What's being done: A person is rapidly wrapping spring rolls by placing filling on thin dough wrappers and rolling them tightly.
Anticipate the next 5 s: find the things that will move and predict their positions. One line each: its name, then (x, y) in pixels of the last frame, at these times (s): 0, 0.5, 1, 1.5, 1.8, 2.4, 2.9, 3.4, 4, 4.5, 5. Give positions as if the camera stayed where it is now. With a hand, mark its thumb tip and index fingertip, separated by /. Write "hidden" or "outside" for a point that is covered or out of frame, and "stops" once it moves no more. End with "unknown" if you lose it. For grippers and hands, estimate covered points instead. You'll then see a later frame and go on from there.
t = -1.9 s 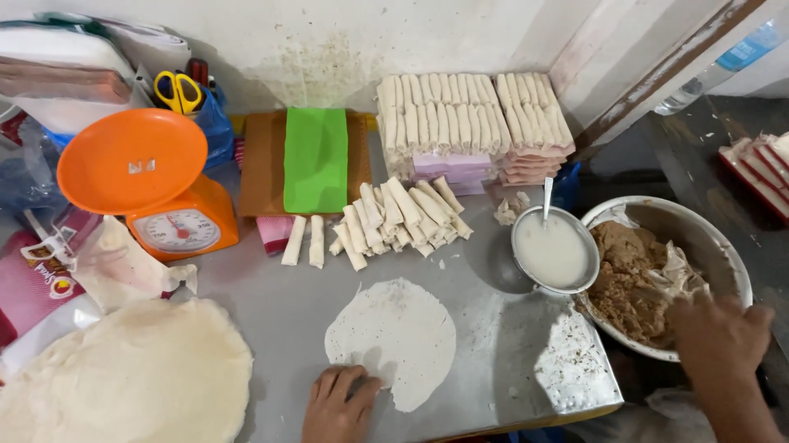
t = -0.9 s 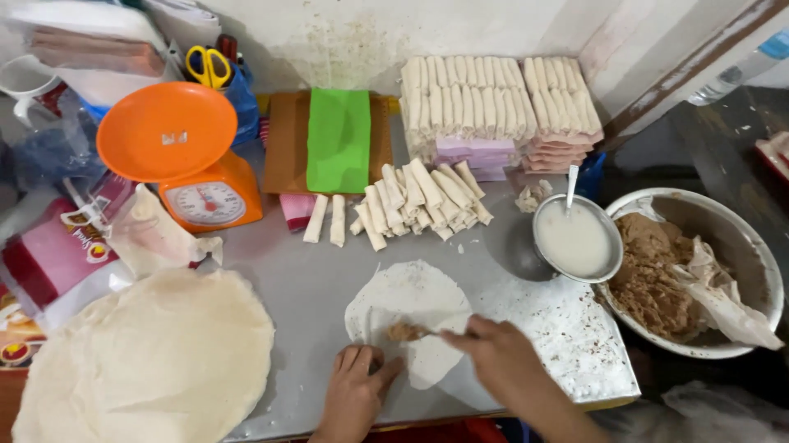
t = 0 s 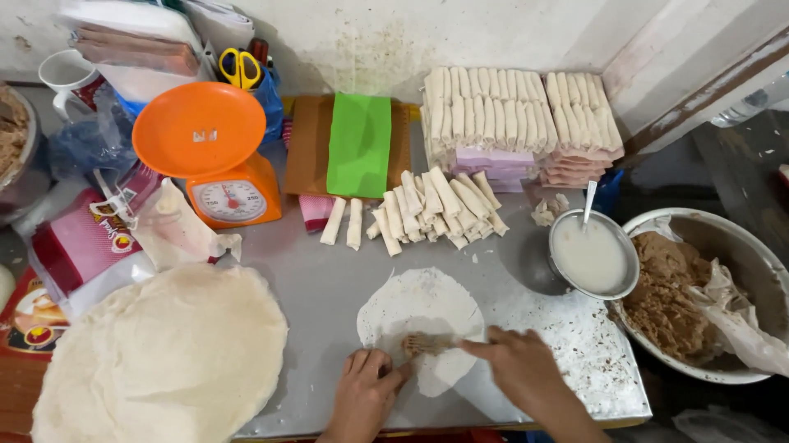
thin spring roll wrapper: (420, 327) (432, 310) (430, 307) (433, 308) (421, 313) (418, 307) (418, 314) (405, 333) (414, 331) (414, 326) (418, 314)
metal fork: (441, 343) (622, 313) (634, 330) stops
left hand: (390, 371)/(411, 368) (403, 302)/(400, 282) (404, 336)/(398, 294) (404, 336)/(403, 292) (403, 342)/(415, 331) (380, 335)/(387, 315) (364, 347)/(385, 330) (353, 375)/(372, 347) (403, 355)/(412, 349) (403, 348)/(414, 339) (399, 323)/(405, 314)
right hand: (513, 358)/(465, 338) (598, 329)/(590, 302) (516, 326)/(507, 314) (474, 311)/(470, 302) (420, 355)/(417, 337) (443, 350)/(437, 327) (455, 362)/(432, 329) (428, 381)/(412, 352) (425, 356)/(416, 351) (422, 350)/(421, 338) (430, 323)/(422, 307)

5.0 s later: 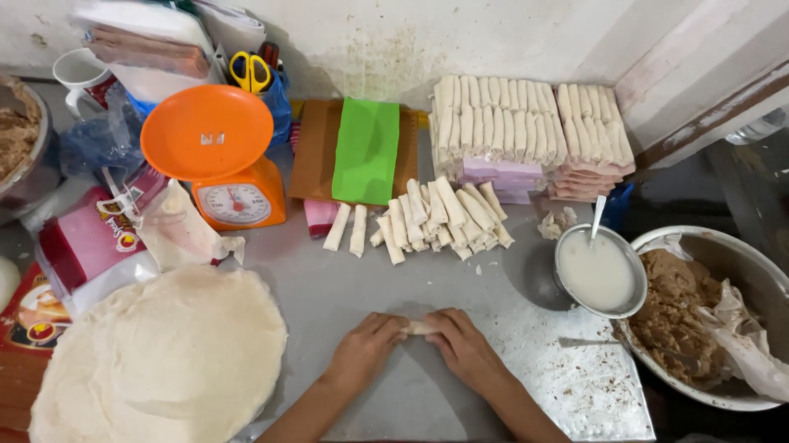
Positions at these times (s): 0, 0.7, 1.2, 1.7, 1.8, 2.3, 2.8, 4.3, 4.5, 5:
thin spring roll wrapper: (419, 327) (359, 221) (360, 230) stops
thin spring roll wrapper: hidden hidden hidden (234, 312) (329, 309) (371, 342) (384, 340) (428, 315) (424, 319) (413, 335)
thin spring roll wrapper: hidden hidden hidden hidden hidden hidden (361, 333) (230, 299) stops
left hand: (400, 335)/(406, 326) (208, 352)/(170, 342) (121, 330)/(122, 319) (273, 327)/(267, 308) (361, 347)/(359, 327) (395, 344)/(397, 341) (395, 339)/(397, 341) (382, 335)/(381, 324) (390, 346)/(393, 329) (362, 336)/(375, 321)
right hand: (431, 336)/(423, 319) (374, 261)/(375, 230) (381, 339)/(377, 310) (384, 358)/(375, 335) (392, 346)/(384, 330) (407, 353)/(405, 348) (421, 350)/(412, 344) (397, 366)/(404, 352) (407, 343)/(402, 338) (431, 347)/(440, 325)

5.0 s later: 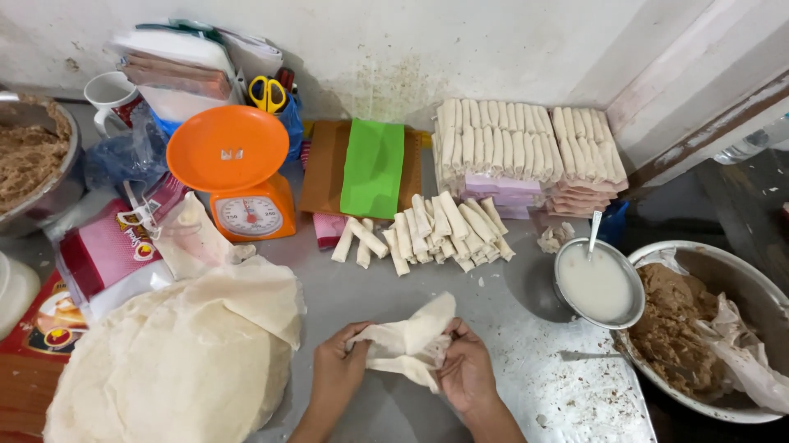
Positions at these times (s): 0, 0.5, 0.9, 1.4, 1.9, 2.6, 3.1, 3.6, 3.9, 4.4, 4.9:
thin spring roll wrapper: (417, 341) (456, 333) (431, 370) (453, 391) (421, 333) (418, 351) stops
thin spring roll wrapper: (385, 345) (312, 325) (273, 318) stops
metal fork: (640, 363) (640, 363) (640, 363) (640, 363) (640, 363) (640, 363) (640, 363) (683, 360) (733, 304) (648, 346) (710, 294)
left hand: (367, 341)/(380, 327) (247, 333)/(250, 305) (401, 341)/(410, 327) (421, 350)/(441, 334) (380, 366)/(406, 357) (415, 412)/(423, 406) (415, 417)/(423, 414) (407, 419)/(423, 411) stops
right hand: (434, 353)/(443, 331) (507, 310)/(501, 308) (464, 358)/(450, 342) (490, 360)/(482, 344) (494, 365)/(483, 350) (417, 338)/(435, 299) (400, 345)/(408, 307) (704, 376)/(710, 373) (770, 334)/(767, 327) (668, 382)/(664, 355) (736, 318)/(721, 307)

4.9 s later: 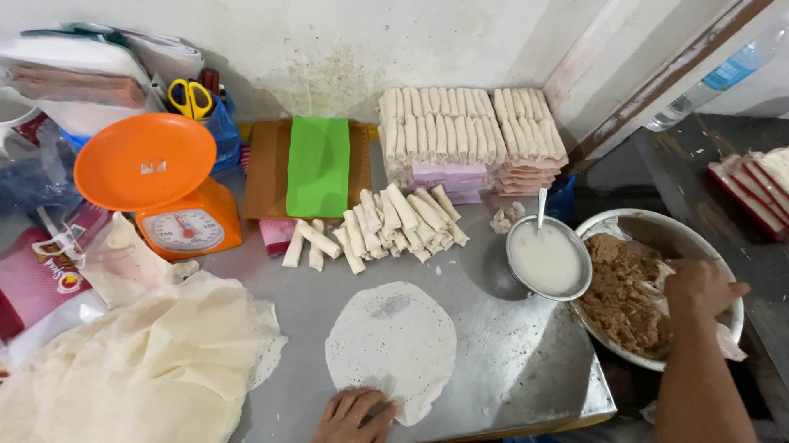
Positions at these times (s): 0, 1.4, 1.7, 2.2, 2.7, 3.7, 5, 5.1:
thin spring roll wrapper: (391, 349) (392, 349) (393, 350) (397, 346) (394, 349) (396, 348) (394, 328) (395, 323)
metal fork: (653, 258) (619, 326) (621, 331) (437, 378) (555, 325) (454, 369) (595, 343) (595, 343)
left hand: (375, 417)/(395, 407) (383, 415)/(396, 410) (392, 417)/(394, 399) (389, 418)/(393, 411) (391, 420)/(393, 411) (393, 414)/(392, 407) (367, 387)/(371, 352) (362, 363)/(368, 347)
right hand: (680, 278)/(666, 269) (648, 350)/(630, 323) (658, 357)/(638, 334) (500, 390)/(449, 368) (623, 351)/(605, 342) (522, 373)/(480, 360) (435, 371)/(424, 343) (443, 357)/(429, 341)

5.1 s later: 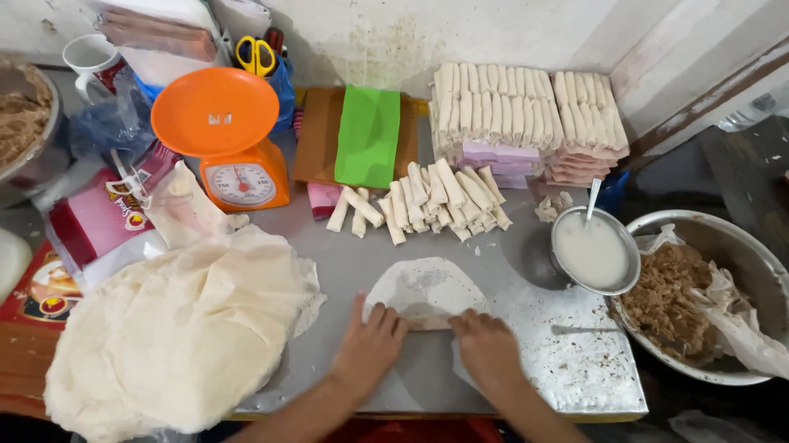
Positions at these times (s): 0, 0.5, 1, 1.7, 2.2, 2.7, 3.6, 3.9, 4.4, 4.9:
thin spring roll wrapper: (425, 302) (404, 326) (421, 330) (421, 321) (422, 301) (385, 191) stops
thin spring roll wrapper: (269, 288) (269, 288) (269, 288) (269, 288) (269, 288) (264, 295) (441, 298) (427, 325) (421, 313) (427, 306)
left hand: (391, 335)/(399, 320) (365, 372)/(379, 348) (407, 362)/(417, 356) (411, 331)/(409, 325) (407, 295)/(411, 288) (257, 308)/(225, 278) (423, 316)/(423, 303) (419, 390)/(415, 369) (417, 402)/(421, 376) (408, 370)/(413, 365)
right hand: (470, 340)/(458, 323) (436, 376)/(422, 348) (429, 366)/(424, 358) (434, 337)/(430, 324) (435, 298)/(435, 287) (394, 221)/(393, 205) (572, 274)/(599, 249) (477, 302)/(493, 261) (410, 294)/(424, 254) (433, 328)/(435, 293)

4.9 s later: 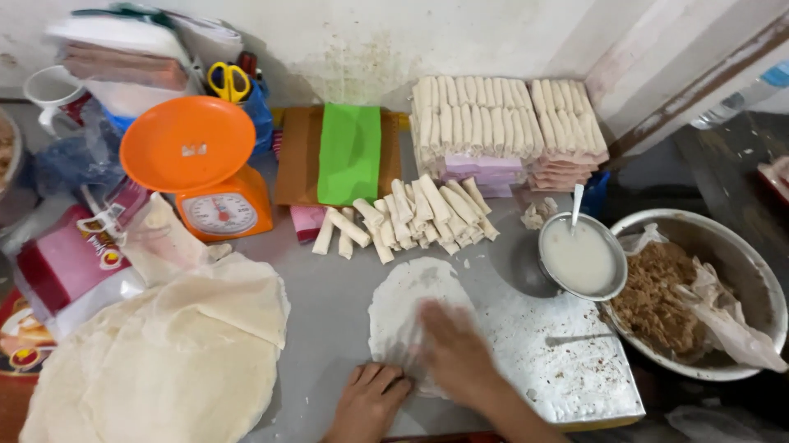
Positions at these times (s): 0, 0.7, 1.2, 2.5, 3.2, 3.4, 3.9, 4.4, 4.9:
thin spring roll wrapper: (419, 322) (424, 329) (424, 328) (426, 323) (423, 310) (424, 309) (426, 297) (415, 326) (416, 324)
metal fork: (629, 348) (667, 328) (661, 328) (472, 318) (645, 351) stops
left hand: (404, 390)/(409, 385) (405, 387)/(411, 379) (405, 384)/(412, 380) (407, 371)/(416, 369) (409, 351)/(416, 334) (416, 349)/(418, 333) (381, 320)/(392, 317) (396, 382)/(408, 355) (409, 356)/(414, 348)
right hand: (426, 345)/(426, 309) (677, 345)/(668, 334) (702, 339)/(677, 329) (534, 346)/(503, 326) (425, 355)/(419, 336) (455, 351)/(444, 334) (469, 332)/(455, 320) (424, 381)/(413, 354) (425, 358)/(419, 344)

